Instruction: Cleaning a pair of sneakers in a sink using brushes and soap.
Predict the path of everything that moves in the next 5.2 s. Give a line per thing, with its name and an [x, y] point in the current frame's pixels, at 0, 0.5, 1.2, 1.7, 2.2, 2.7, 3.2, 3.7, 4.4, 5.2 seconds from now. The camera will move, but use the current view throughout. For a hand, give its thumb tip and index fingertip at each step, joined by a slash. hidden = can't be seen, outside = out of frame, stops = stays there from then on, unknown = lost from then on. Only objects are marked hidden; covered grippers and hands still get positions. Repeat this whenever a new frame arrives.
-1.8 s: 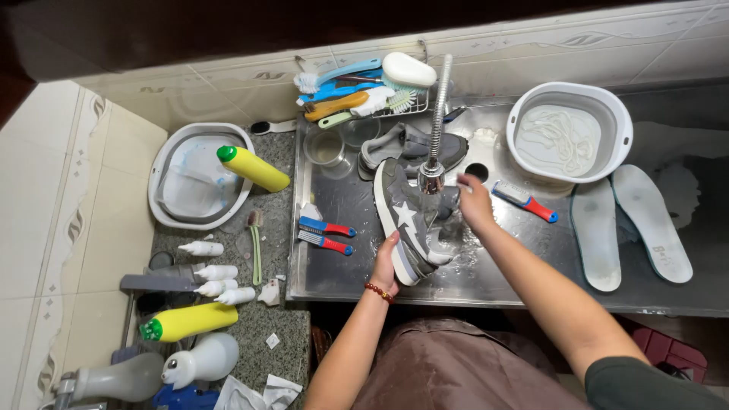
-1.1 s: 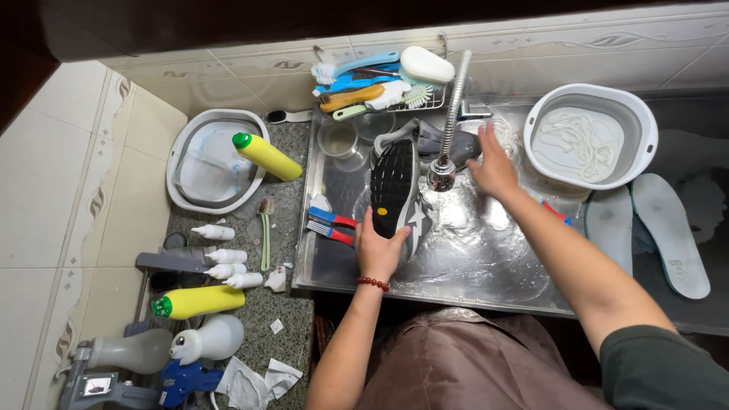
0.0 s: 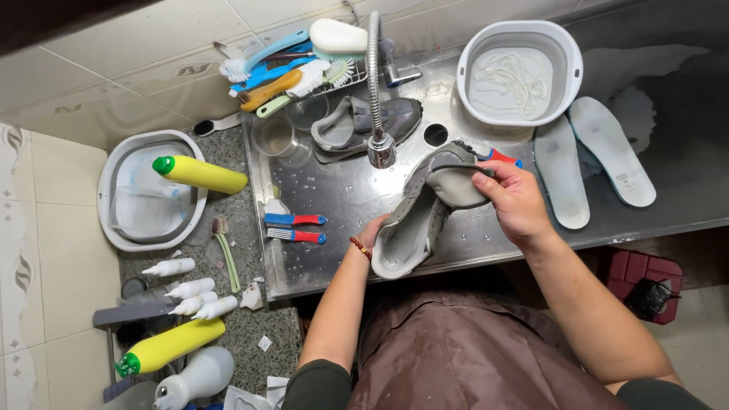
gray sneaker with white star: [424, 211] [425, 213] [360, 202] [301, 233] [201, 226] [188, 232] [202, 239] [200, 246] [272, 230] [311, 224]
blue and red scrub brush: [296, 236] [296, 236] [296, 236] [296, 236] [296, 236] [284, 219] [296, 238] [289, 235] [387, 77] [380, 197]
blue and red scrub brush: [295, 220] [295, 220] [295, 220] [295, 220] [295, 220] [295, 220] [263, 209] [267, 215] stops
chrome faucet lever: [407, 77] [407, 77] [407, 77] [407, 77] [407, 77] [407, 77] [407, 77] [407, 77] [386, 77] [393, 76]
left hand: [396, 214]/[413, 217] [396, 215]/[416, 221] [367, 230]/[334, 217] [292, 255]/[282, 249] [197, 261]/[198, 252] [180, 266]/[184, 255] [197, 270]/[200, 260] [193, 280]/[198, 268] [259, 259]/[264, 249] [298, 245]/[302, 238]
right hand: [480, 177]/[472, 169] [497, 165]/[485, 161] [423, 188]/[419, 172] [315, 184]/[315, 180] [305, 239]/[287, 230] [303, 230]/[293, 214] [296, 212]/[283, 202] [306, 232]/[297, 230] [374, 86]/[383, 79] [374, 180]/[372, 177]

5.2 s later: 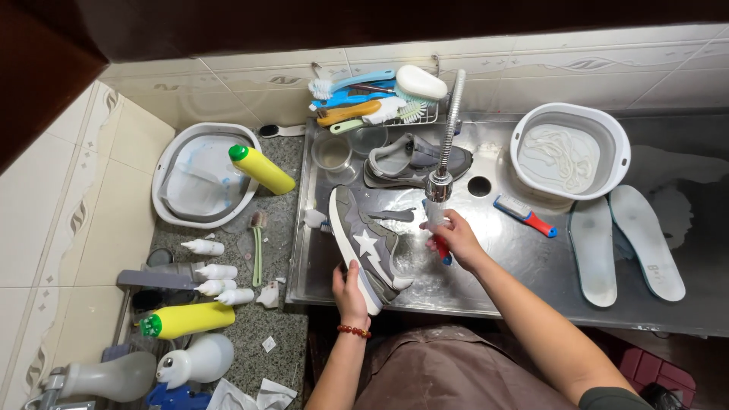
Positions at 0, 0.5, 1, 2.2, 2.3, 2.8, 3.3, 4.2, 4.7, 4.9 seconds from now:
gray sneaker with white star: [367, 246] [365, 257] [367, 259] [392, 250] [390, 252] [392, 252] [416, 258] [404, 245] [439, 246] [440, 248]
blue and red scrub brush: [439, 237] [442, 239] [440, 220] [558, 162] [548, 171] [558, 162] [567, 162] [462, 241] [459, 252] [458, 255]
left hand: [351, 262]/[353, 257] [348, 276]/[352, 267] [350, 279]/[354, 268] [374, 268]/[364, 254] [371, 273]/[363, 259] [371, 270]/[371, 260] [390, 255]/[399, 263] [410, 234]/[407, 232] [426, 235]/[439, 233] [425, 236]/[440, 234]
right hand: [434, 220]/[432, 217] [434, 210]/[425, 208] [422, 215]/[424, 201] [552, 167]/[559, 151] [554, 176]/[548, 160] [557, 172]/[551, 158] [568, 173]/[569, 160] [462, 252]/[461, 237] [461, 258]/[463, 241] [459, 261]/[462, 244]

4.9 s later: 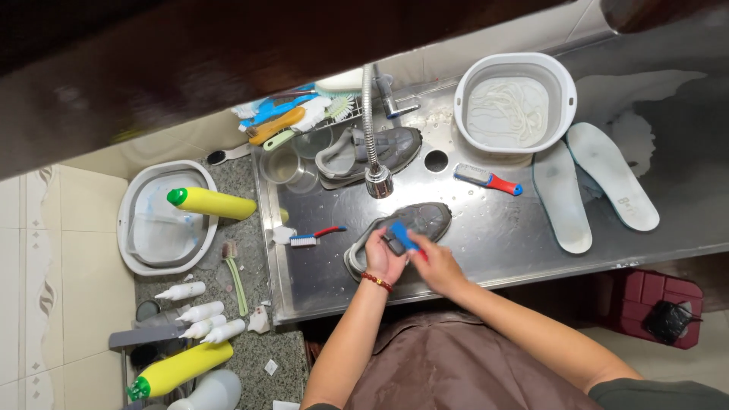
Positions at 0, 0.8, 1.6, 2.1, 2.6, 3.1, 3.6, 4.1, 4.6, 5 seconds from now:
blue and red scrub brush: [410, 243] [397, 238] [408, 232] [402, 242] [394, 232] [400, 247] [407, 250] [423, 231] [438, 232] [425, 237]
left hand: [382, 228]/[396, 222] [359, 222]/[398, 216] [358, 226]/[400, 218] [360, 222]/[407, 221] [364, 226]/[407, 218] [366, 221]/[408, 216] [388, 224]/[409, 216] [388, 225]/[407, 213] [415, 223]/[416, 216] [413, 220]/[404, 215]
right hand: [415, 246]/[416, 228] [407, 244]/[404, 224] [410, 242]/[407, 224] [416, 246]/[405, 232] [412, 235]/[402, 223] [414, 249]/[406, 234] [419, 254]/[414, 238] [425, 243]/[424, 228] [446, 243]/[445, 224] [430, 249]/[428, 229]

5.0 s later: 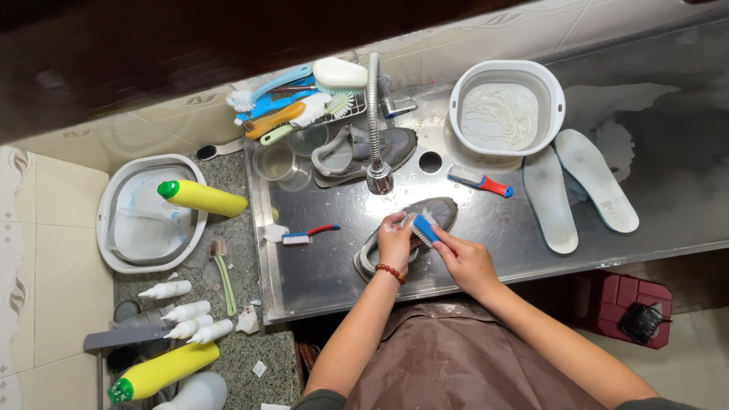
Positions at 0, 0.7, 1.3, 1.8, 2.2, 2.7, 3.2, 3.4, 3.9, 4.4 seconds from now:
blue and red scrub brush: [431, 235] [419, 237] [406, 245] [409, 242] [432, 226] [422, 220] [423, 233] [436, 235] [444, 225] [441, 219]
left hand: [416, 219]/[406, 214] [405, 227]/[407, 226] [393, 233]/[395, 226] [391, 229]/[408, 219] [400, 235]/[413, 223] [410, 243]/[415, 220] [395, 225]/[411, 215] [399, 220]/[414, 214] [399, 221]/[416, 213] [400, 215]/[419, 207]
right hand: [436, 247]/[434, 227] [425, 245]/[427, 222] [417, 244]/[415, 227] [423, 246]/[421, 231] [433, 235]/[428, 219] [429, 225]/[417, 214] [431, 242]/[423, 228] [438, 246]/[429, 232] [442, 237]/[438, 222] [442, 230]/[440, 215]

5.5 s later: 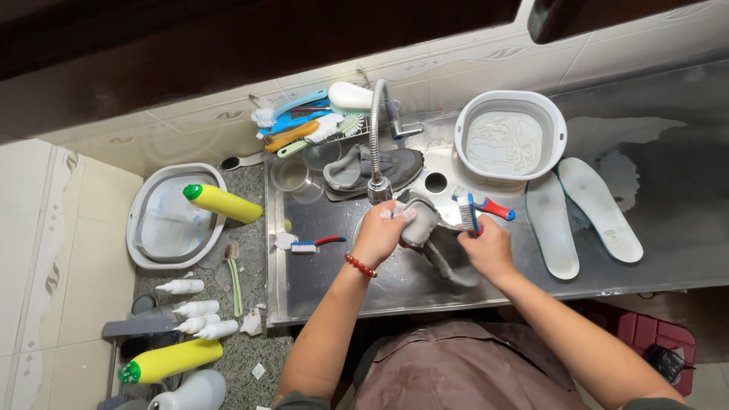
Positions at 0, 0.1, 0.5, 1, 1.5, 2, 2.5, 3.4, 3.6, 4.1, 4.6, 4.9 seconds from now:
gray sneaker with white star: [435, 239] [436, 247] [419, 257] [412, 259] [413, 255] [410, 258] [408, 248] [418, 254] [411, 254] [415, 250] stops
blue and red scrub brush: [469, 218] [456, 210] [488, 150] [507, 132] [376, 257] [371, 257] [358, 256] [374, 254] [390, 250] [381, 243] [389, 261] [393, 256]
left hand: [412, 212]/[408, 219] [396, 226]/[395, 230] [352, 259]/[363, 252] [348, 266]/[370, 255] [345, 258]/[361, 244] [347, 256]/[365, 247] [344, 252]/[365, 244] [352, 258]/[376, 251] [348, 260]/[371, 249] [353, 259]/[372, 246] [352, 256]/[370, 242] [346, 256]/[368, 244]
right hand: [461, 231]/[464, 223] [454, 226]/[461, 220] [482, 161]/[498, 144] [509, 145]/[513, 131] [382, 269]/[376, 253] [372, 271]/[372, 253] [368, 264]/[369, 249] [392, 262]/[372, 254] [401, 259]/[382, 252] [393, 245]/[378, 236] [403, 266]/[387, 258] [407, 259]/[396, 249]

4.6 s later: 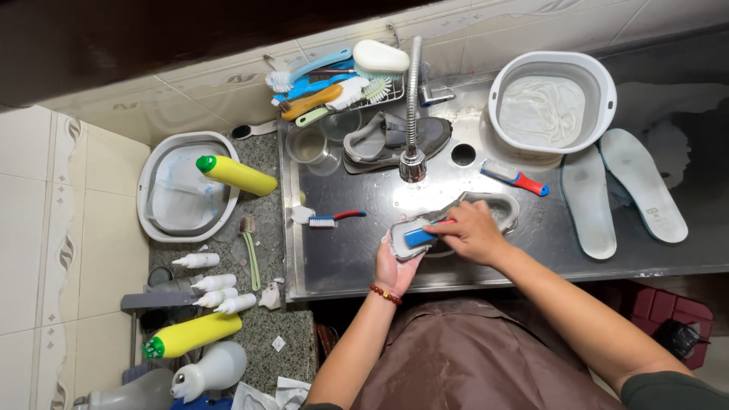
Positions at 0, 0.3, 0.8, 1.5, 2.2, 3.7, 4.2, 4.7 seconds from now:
gray sneaker with white star: [457, 224] [454, 219] [463, 219] [460, 218] [467, 220] [442, 221] [442, 208] [464, 198]
blue and red scrub brush: [428, 233] [433, 228] [440, 233] [420, 236] [426, 246] [490, 211] [483, 213] [488, 224]
left hand: [387, 228]/[405, 212] [380, 227]/[403, 215] [401, 230]/[414, 220] [391, 231]/[412, 222] [394, 231]/[415, 220] [443, 235]/[414, 222] [429, 231]/[425, 199] [446, 241]/[460, 219]
right hand: [443, 238]/[426, 231] [448, 231]/[436, 221] [435, 248]/[436, 229] [423, 257]/[419, 235] [437, 258]/[433, 237] [491, 221]/[487, 229] [463, 241]/[470, 235] [489, 197]/[477, 193]

